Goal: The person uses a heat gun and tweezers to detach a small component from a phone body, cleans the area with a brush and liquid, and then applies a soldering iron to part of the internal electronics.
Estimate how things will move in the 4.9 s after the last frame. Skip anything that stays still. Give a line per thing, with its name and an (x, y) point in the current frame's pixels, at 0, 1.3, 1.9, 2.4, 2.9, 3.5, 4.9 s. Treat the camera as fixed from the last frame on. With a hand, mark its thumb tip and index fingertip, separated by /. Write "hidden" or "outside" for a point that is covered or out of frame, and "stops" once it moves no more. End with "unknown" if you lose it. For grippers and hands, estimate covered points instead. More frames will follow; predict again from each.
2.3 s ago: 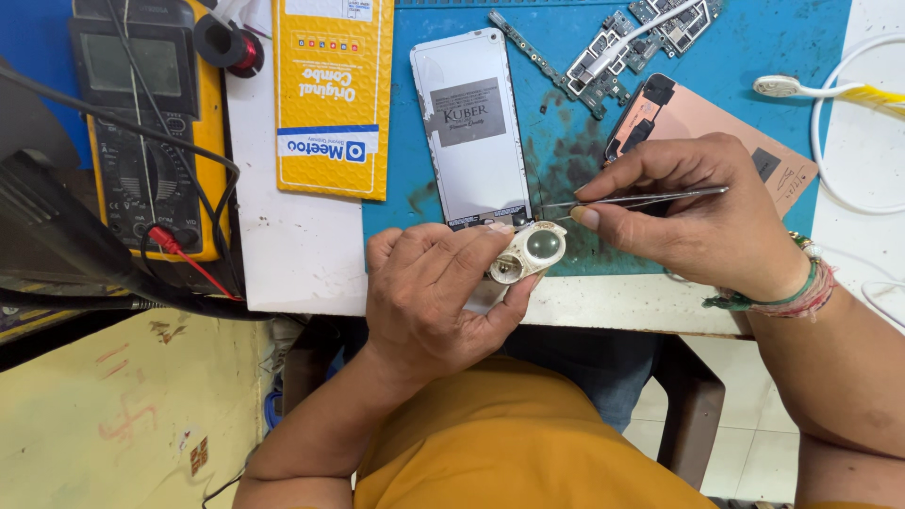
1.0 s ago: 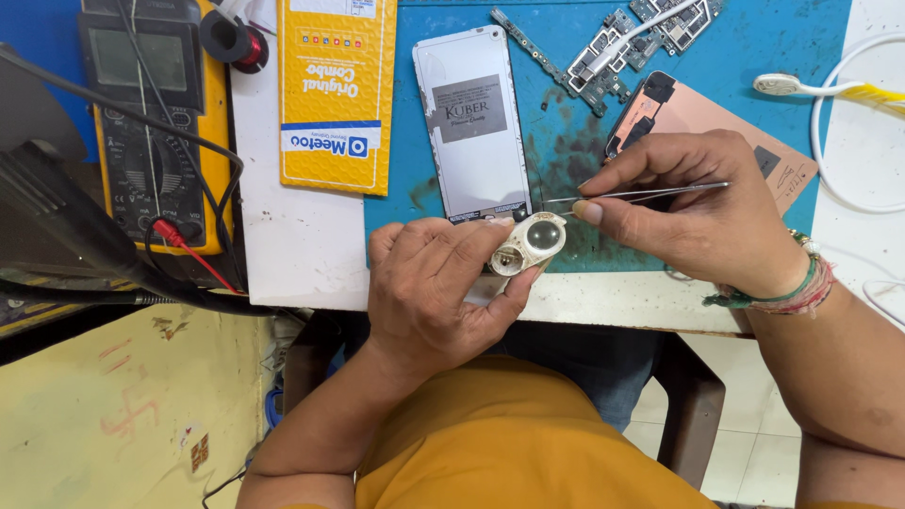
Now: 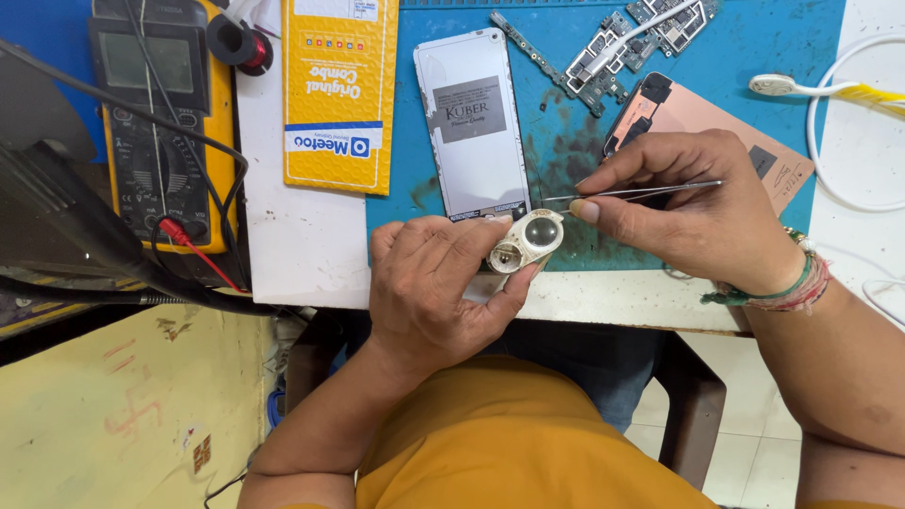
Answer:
white magnifying loupe: (526, 240) (376, 134) stops
metal tweezers: (633, 192) (676, 78) (679, 79) (689, 89) (756, 15) stops
copper-backed phone display panel: (704, 123) (704, 123) (704, 123) (704, 123) (704, 123) (704, 123) (662, 124)
black corded soldering iron: hidden hidden hidden hidden (456, 293) (797, 122) (702, 71)
left hand: (530, 269)/(503, 221) (481, 222)/(455, 183) unknown
right hand: (592, 215)/(589, 195) (636, 104)/(671, 30) (617, 98)/(653, 55) (619, 101)/(653, 61) (583, 266)/(614, 272) (644, 215)/(714, 176) (626, 170)/(676, 57)

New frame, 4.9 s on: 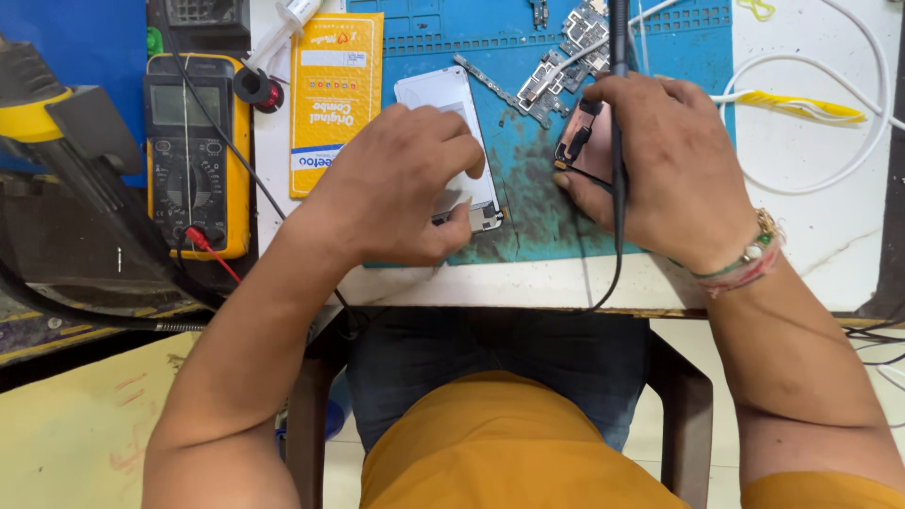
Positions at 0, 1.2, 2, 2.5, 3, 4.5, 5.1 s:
white-backed phone display panel: (450, 141) (450, 141) (449, 154) (416, 141) (408, 103) (418, 99) (419, 100)
copper-backed phone display panel: (594, 141) (572, 156) (543, 164) (510, 139) stops
black corded soldering iron: (618, 99) (632, 95) (580, 174) (561, 157) (643, 124) (666, 227) (661, 227)
phone circuit board: (568, 57) (574, 24) (600, 35) stops
left hand: (461, 208)/(466, 175) (466, 124)/(481, 81) (480, 239)/(469, 197) (484, 220)/(473, 194) (476, 204)/(479, 193) (476, 212)/(489, 192) (472, 220)/(488, 194)
right hand: (572, 181)/(594, 89) (579, 83)/(613, 34) (554, 262)/(560, 210) (539, 225)/(552, 173) (643, 121)/(643, 95) (571, 223)/(586, 212) (566, 224)/(581, 214)

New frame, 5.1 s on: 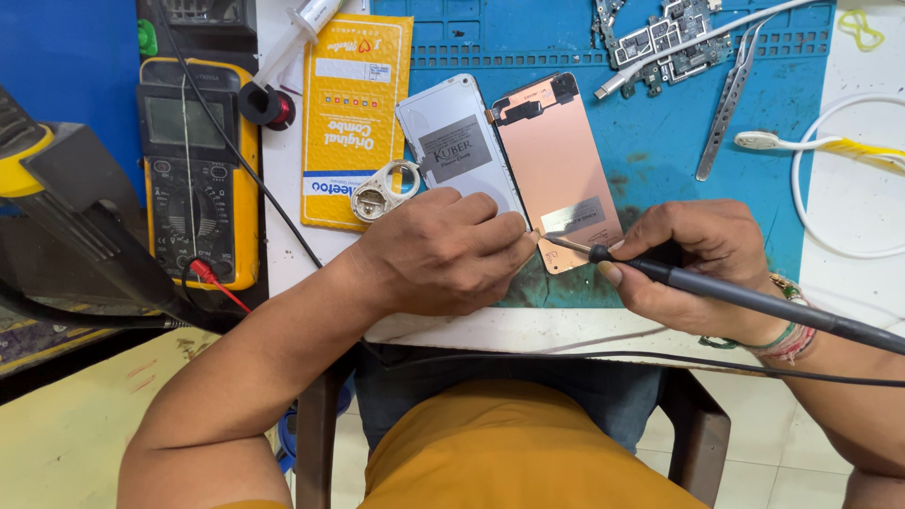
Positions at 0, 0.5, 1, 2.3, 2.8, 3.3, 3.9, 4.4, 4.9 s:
black corded soldering iron: (721, 290) (720, 289) (720, 290) (723, 291) (723, 290) (723, 290) (724, 287) (704, 293) (767, 314)
right hand: (609, 271)/(627, 261) (609, 271)/(624, 261) (609, 271)/(624, 261) (611, 271)/(622, 259) (612, 269)/(625, 257) (611, 269)/(623, 256) (618, 259)/(633, 248) (651, 229)/(652, 209) (645, 248)/(665, 236)

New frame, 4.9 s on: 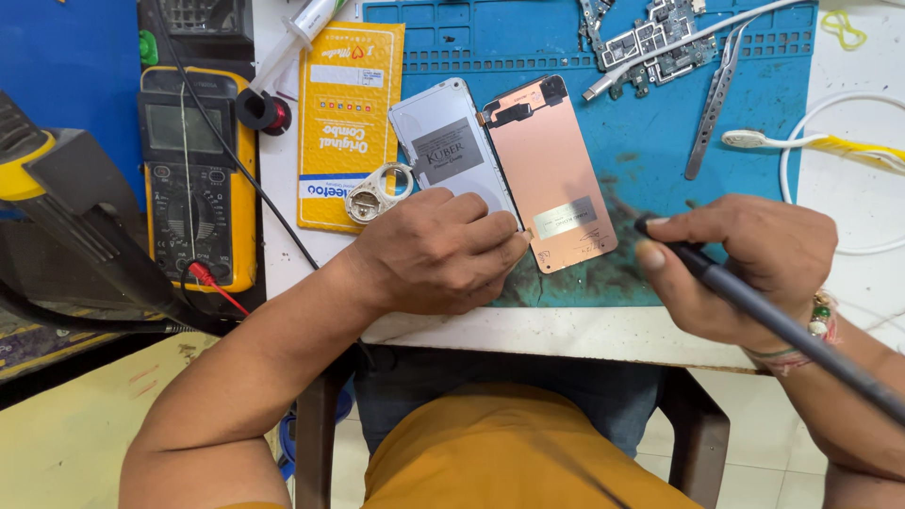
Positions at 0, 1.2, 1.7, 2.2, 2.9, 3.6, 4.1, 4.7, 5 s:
black corded soldering iron: (756, 308) (713, 283) (714, 284) (713, 284) (712, 284) (712, 284) (713, 287) (715, 307) (711, 324)
right hand: (636, 244)/(655, 232) (600, 265)/(609, 248) (598, 266)/(609, 248) (599, 266)/(608, 248) (598, 266)/(610, 248) (598, 266)/(610, 250) (598, 267)/(608, 250) (598, 270)/(612, 251) (600, 277)/(603, 263)

